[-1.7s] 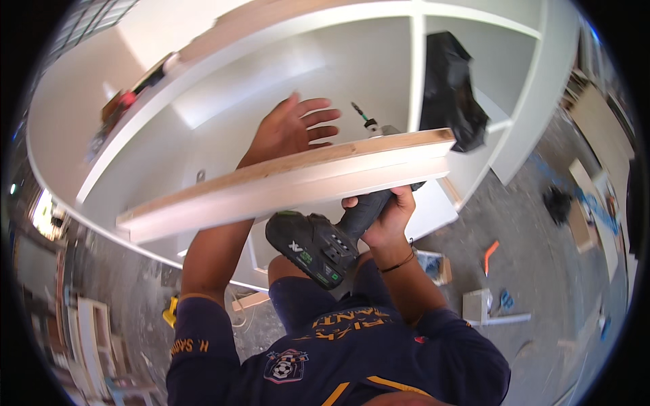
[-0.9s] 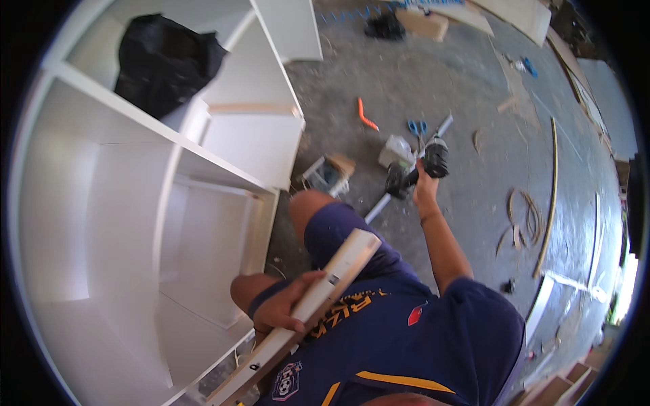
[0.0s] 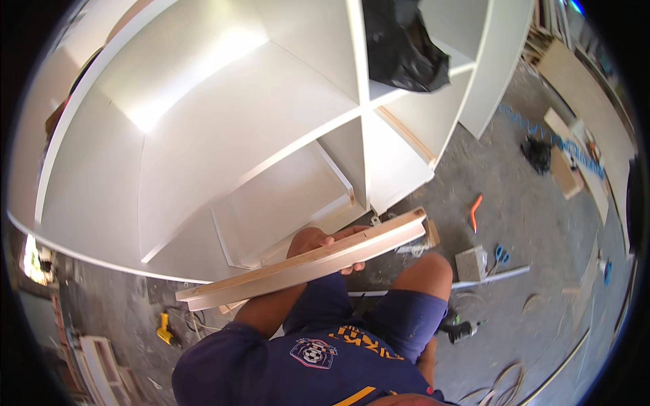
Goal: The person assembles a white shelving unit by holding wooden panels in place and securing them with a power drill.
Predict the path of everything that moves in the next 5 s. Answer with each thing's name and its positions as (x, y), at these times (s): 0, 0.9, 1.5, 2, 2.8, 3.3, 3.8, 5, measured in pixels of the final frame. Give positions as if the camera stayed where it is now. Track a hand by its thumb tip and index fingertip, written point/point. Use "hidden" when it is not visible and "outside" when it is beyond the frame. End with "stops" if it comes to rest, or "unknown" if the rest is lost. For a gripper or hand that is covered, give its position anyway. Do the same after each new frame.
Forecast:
white L-shaped wooden rail: (310, 266) (349, 272) (369, 258) (352, 264) (357, 265) (352, 261) (354, 261) (317, 251)
left hand: (326, 240)/(370, 232) (367, 249)/(387, 265) (362, 270)/(359, 257) (338, 270)/(331, 260) (341, 270)/(339, 260) (331, 266)/(330, 257) (333, 266)/(332, 257) (328, 243)/(326, 238)
right hand: (422, 330)/(428, 329) (409, 268)/(410, 256) (407, 237)/(407, 227) (395, 276)/(398, 264) (387, 275)/(388, 271) (395, 266)/(402, 257) (391, 275)/(391, 269) (420, 273)/(422, 270)

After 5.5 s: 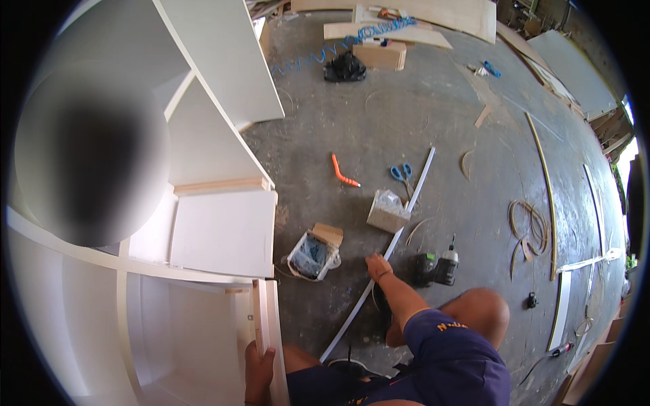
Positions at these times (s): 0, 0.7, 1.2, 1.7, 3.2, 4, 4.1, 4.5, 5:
white L-shaped wooden rail: (269, 350) (279, 330) (286, 325) (287, 323) (291, 320) (293, 319) (295, 319) (281, 329) (187, 378)
left hand: (270, 349)/(265, 344) (280, 343)/(271, 338) (287, 337)/(277, 332) (288, 337)/(274, 330) (289, 334)/(277, 326) (291, 332)/(278, 324) (291, 332)/(278, 325) (277, 334)/(278, 326) (161, 361)/(185, 327)
right hand: (369, 265)/(367, 264) (364, 277)/(361, 274) (398, 226)/(396, 224) (438, 234)/(431, 235) (449, 229)/(442, 224) (448, 225)/(450, 210) (447, 228)/(451, 213) (447, 230)/(443, 220) (243, 309)/(224, 249)

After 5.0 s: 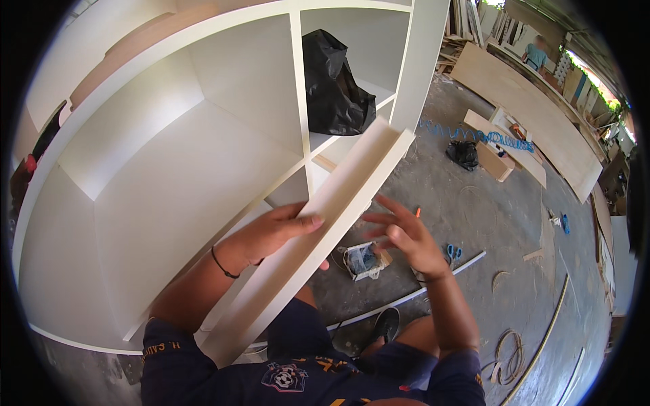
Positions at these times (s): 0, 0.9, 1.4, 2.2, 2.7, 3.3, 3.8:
white L-shaped wooden rail: (305, 244) (307, 188) (198, 201) (150, 165) (167, 155) (160, 153) (162, 152)
left hand: (322, 218)/(332, 218) (285, 376)/(287, 333) (265, 233)/(261, 207) (183, 88)/(216, 92) (163, 102)/(186, 91) (200, 77)/(232, 81) (206, 77)/(224, 85)
right hand: (392, 228)/(381, 201) (327, 167)/(320, 151) (263, 148)/(245, 148) (196, 111)/(186, 120) (279, 113)/(296, 68) (266, 116)/(269, 84) (271, 110)/(269, 85)

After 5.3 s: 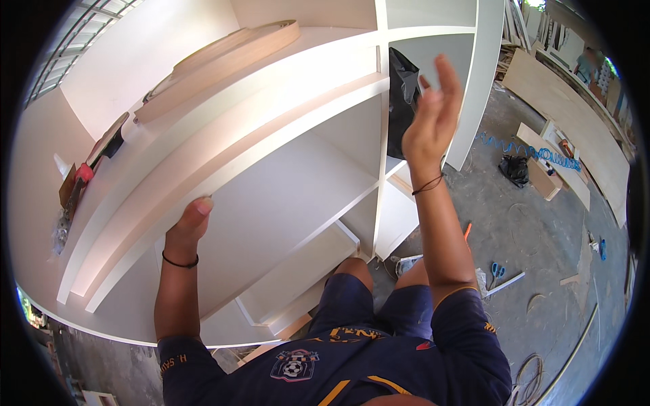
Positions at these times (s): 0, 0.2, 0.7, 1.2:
right hand: (414, 86)/(432, 57) (418, 28)/(428, 15) (365, 92)/(390, 62) (371, 92)/(371, 68)

